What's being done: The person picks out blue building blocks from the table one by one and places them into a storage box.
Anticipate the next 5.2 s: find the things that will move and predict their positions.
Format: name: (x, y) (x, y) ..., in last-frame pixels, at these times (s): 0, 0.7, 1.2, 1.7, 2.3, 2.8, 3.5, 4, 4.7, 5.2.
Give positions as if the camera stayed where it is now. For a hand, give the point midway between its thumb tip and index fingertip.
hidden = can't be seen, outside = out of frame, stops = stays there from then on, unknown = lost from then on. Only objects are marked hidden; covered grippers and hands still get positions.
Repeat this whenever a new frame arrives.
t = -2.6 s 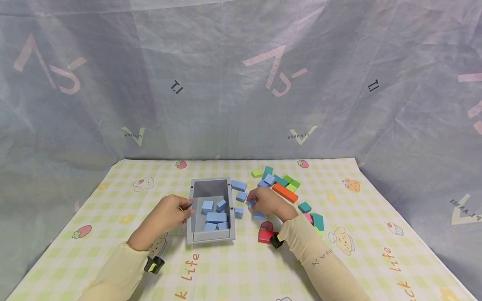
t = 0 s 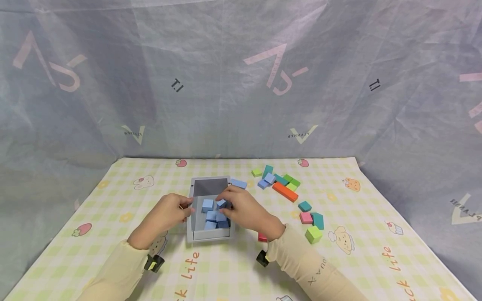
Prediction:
small blue block: (260, 214) (260, 214) (260, 214) (260, 214) (260, 214) (259, 212) (259, 211) (260, 195) (245, 184) (228, 195)
right hand: (218, 207) (219, 205) (234, 195) (251, 198) (257, 211) (258, 213) (257, 213) (258, 197) (240, 186) (224, 195)

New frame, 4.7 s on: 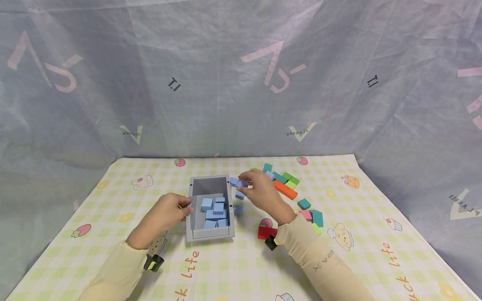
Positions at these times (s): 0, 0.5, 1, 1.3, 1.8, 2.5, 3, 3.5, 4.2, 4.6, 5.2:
small blue block: (243, 182) (227, 193) (201, 219) stops
small blue block: (238, 210) (238, 210) (238, 210) (238, 210) (238, 210) (238, 210) (238, 210) (238, 210) (238, 209) (247, 201) (246, 188)
right hand: (238, 185) (223, 194) (221, 198) (223, 196) (237, 182) (237, 195) (235, 204) (235, 212) (236, 212) (246, 203) (243, 188)

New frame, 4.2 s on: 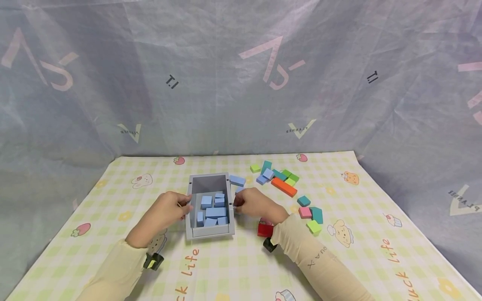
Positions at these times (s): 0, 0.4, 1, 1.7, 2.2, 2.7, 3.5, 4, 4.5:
small blue block: (237, 207) (247, 198) (245, 185) (218, 197) (210, 213) stops
right hand: (235, 210) (245, 201) (242, 186) (217, 199) (221, 195) (234, 186) (242, 190) (237, 197) (241, 201)

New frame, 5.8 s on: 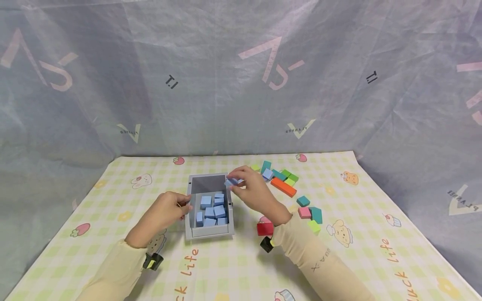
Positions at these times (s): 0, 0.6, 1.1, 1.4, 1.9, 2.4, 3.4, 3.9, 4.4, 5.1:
small blue block: (233, 181) (216, 205) stops
small blue block: (267, 174) (267, 174) (267, 174) (267, 174) (267, 174) (267, 174) (266, 174) (267, 173) (258, 164) (215, 186)
right hand: (228, 184) (217, 198) (218, 198) (223, 194) (247, 179) (266, 173) (268, 175) (269, 174) (259, 164) (215, 186)

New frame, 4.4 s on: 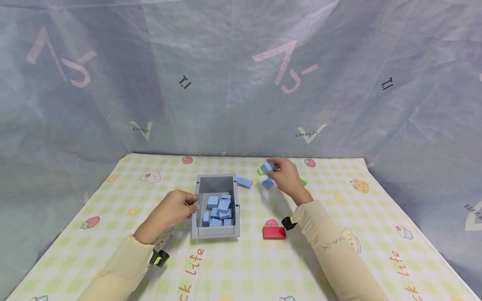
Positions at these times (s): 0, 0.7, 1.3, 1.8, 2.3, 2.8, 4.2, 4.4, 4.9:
small blue block: (267, 167) (224, 187) (213, 203) (206, 213) stops
right hand: (268, 167) (223, 187) (216, 196) (216, 197) (217, 194) (235, 182) (261, 186) (264, 188) (268, 189)

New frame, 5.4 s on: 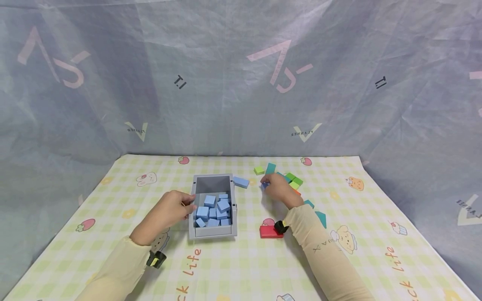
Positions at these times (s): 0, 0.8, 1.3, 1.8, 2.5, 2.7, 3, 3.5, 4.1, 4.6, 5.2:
small blue block: (265, 184) (240, 175) (220, 195) stops
long blue block: (241, 181) (241, 181) (241, 181) (241, 181) (241, 181) (241, 181) (241, 181) (239, 181) (239, 181) (246, 174) (230, 176)
right hand: (264, 185) (240, 176) (227, 184) (227, 185) (237, 179) (242, 178) (244, 177) (240, 183) (242, 182) (248, 175) (234, 179)

